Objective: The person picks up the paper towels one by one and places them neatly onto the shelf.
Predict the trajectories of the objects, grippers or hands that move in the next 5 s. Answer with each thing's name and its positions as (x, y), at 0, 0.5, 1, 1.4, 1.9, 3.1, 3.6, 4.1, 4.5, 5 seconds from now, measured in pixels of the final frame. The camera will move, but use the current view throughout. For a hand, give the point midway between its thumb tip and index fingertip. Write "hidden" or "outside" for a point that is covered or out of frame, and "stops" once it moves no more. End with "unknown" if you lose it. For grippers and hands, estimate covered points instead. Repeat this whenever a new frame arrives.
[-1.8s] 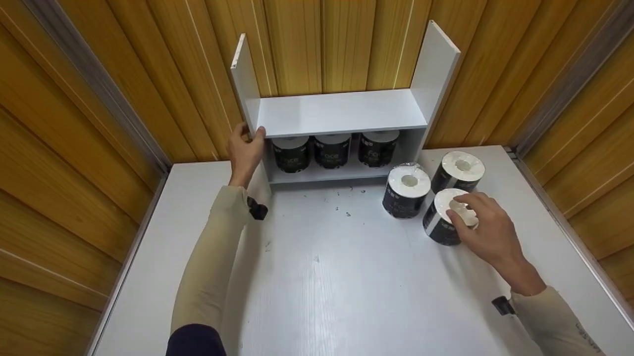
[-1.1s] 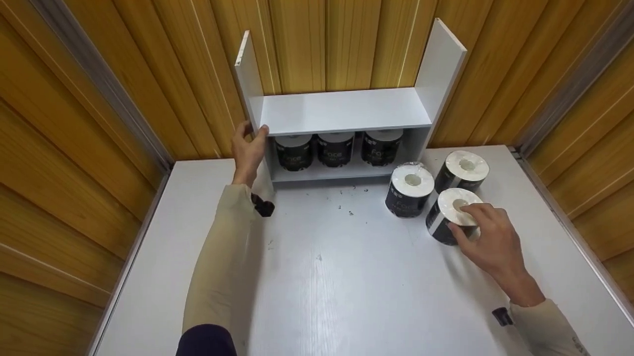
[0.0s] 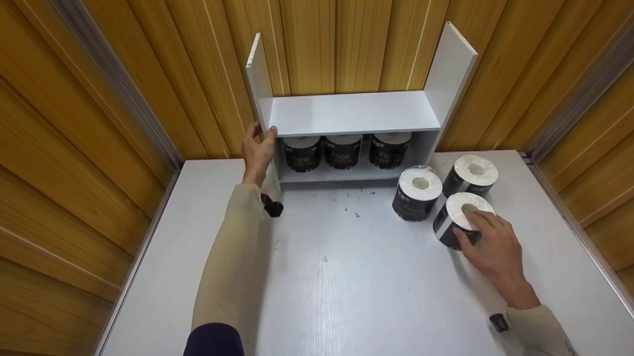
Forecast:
black-wrapped paper roll: (462, 221) (461, 221) (462, 221) (464, 219) (465, 212) (466, 198) (468, 193) (462, 188) (458, 183) (453, 177)
right hand: (467, 226) (467, 224) (467, 223) (470, 221) (471, 214) (473, 201) (475, 195) (467, 188) (463, 181) (458, 174)

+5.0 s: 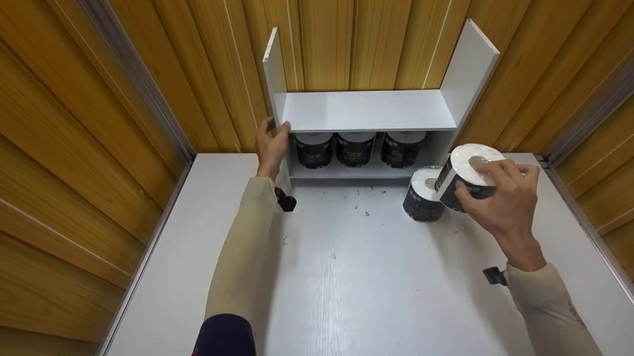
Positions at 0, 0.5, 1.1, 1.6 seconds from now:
black-wrapped paper roll: (469, 178) (464, 171) (462, 166) (455, 160)
right hand: (474, 176) (469, 174) (468, 169) (459, 162)

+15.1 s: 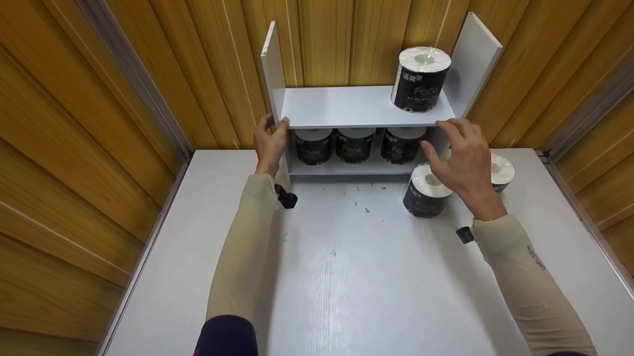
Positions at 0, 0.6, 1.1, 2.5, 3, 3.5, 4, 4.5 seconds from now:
right hand: (436, 136) (436, 153) (436, 163) (427, 188) stops

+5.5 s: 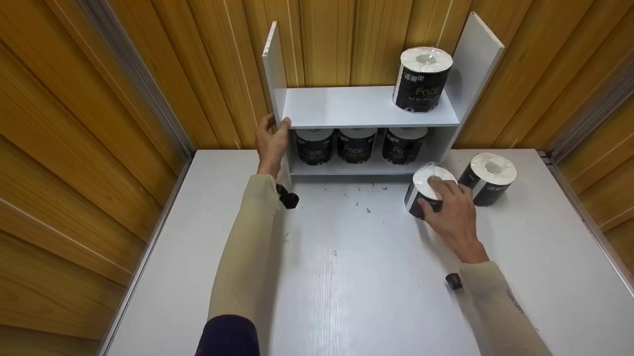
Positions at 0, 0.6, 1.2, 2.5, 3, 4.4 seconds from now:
black-wrapped paper roll: (430, 191) (430, 192) (429, 192) (428, 185) (427, 181) (412, 171)
right hand: (430, 194) (430, 194) (429, 193) (426, 184) (425, 182) (409, 170)

